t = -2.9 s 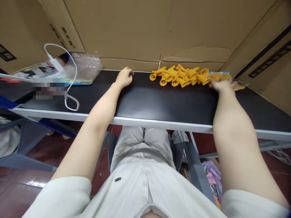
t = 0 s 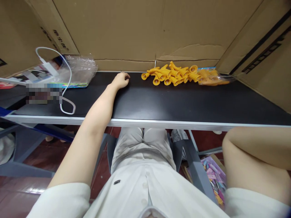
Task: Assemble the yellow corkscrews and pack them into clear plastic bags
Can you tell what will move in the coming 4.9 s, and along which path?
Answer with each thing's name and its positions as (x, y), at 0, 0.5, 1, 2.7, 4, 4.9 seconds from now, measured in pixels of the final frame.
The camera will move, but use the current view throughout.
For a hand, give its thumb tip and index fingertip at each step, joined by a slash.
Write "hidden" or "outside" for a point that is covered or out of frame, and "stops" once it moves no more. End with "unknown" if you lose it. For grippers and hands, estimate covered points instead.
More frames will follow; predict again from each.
clear plastic bag with colorful header: hidden hidden hidden (85, 46) (119, 76) (119, 76)
left hand: (126, 82)/(130, 79) (126, 81)/(130, 79) (125, 81)/(128, 78) (125, 68)/(120, 62) (122, 81)/(116, 79) (121, 81)/(116, 79)

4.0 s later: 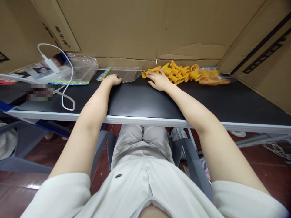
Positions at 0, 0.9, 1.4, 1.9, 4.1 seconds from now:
yellow plastic corkscrew: (159, 75) (160, 75) (160, 75) (165, 59) (147, 81)
right hand: (148, 80)/(145, 77) (150, 75)/(153, 76) (154, 82)/(156, 77) (168, 55)/(169, 56) (150, 84)/(150, 82)

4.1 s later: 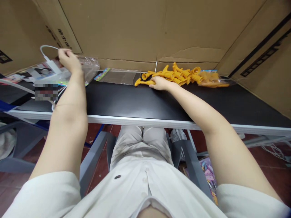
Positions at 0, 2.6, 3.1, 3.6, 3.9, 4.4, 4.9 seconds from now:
clear plastic bag with colorful header: (117, 76) (130, 79) (132, 80) (128, 77) (129, 78) (133, 79) (131, 79)
yellow plastic corkscrew: (146, 82) (128, 82) (127, 82) (120, 80) (120, 80) (124, 81) (124, 81)
yellow plastic corkscrew: (150, 74) (150, 74) (150, 74) (152, 75) (154, 74) (164, 61) (154, 74)
right hand: (150, 86)/(150, 84) (134, 87)/(133, 82) (135, 87)/(134, 82) (152, 82)/(146, 75) (148, 82)/(148, 76) (165, 66)/(165, 63) (157, 79)/(156, 75)

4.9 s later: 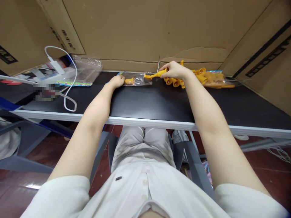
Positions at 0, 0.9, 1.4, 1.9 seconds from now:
clear plastic bag with colorful header: (134, 79) (137, 81) (140, 81) (141, 80)
yellow plastic corkscrew: (126, 81) (130, 83) (134, 84) (137, 84)
yellow plastic corkscrew: (157, 74) (143, 80) (142, 79) (142, 77)
left hand: (123, 78)/(124, 81) (127, 77)/(126, 74) (131, 73)/(131, 79) (133, 72)/(133, 80)
right hand: (160, 79)/(159, 76) (148, 84)/(151, 75) (149, 84)/(151, 83) (146, 81)/(150, 81)

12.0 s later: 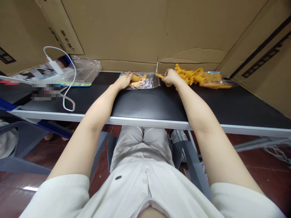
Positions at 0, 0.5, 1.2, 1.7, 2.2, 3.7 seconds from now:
yellow plastic corkscrew: (164, 78) (160, 76) (160, 76) (157, 77) stops
left hand: (131, 73)/(131, 73) (132, 74)/(130, 73) (131, 74)/(130, 73) (131, 73)/(129, 72) (131, 73)/(130, 72) (151, 80)/(155, 80)
right hand: (164, 80)/(164, 78) (161, 78)/(156, 76) (163, 77)/(160, 75) (159, 77)/(158, 76) (159, 81)/(157, 80) (159, 81)/(159, 79)

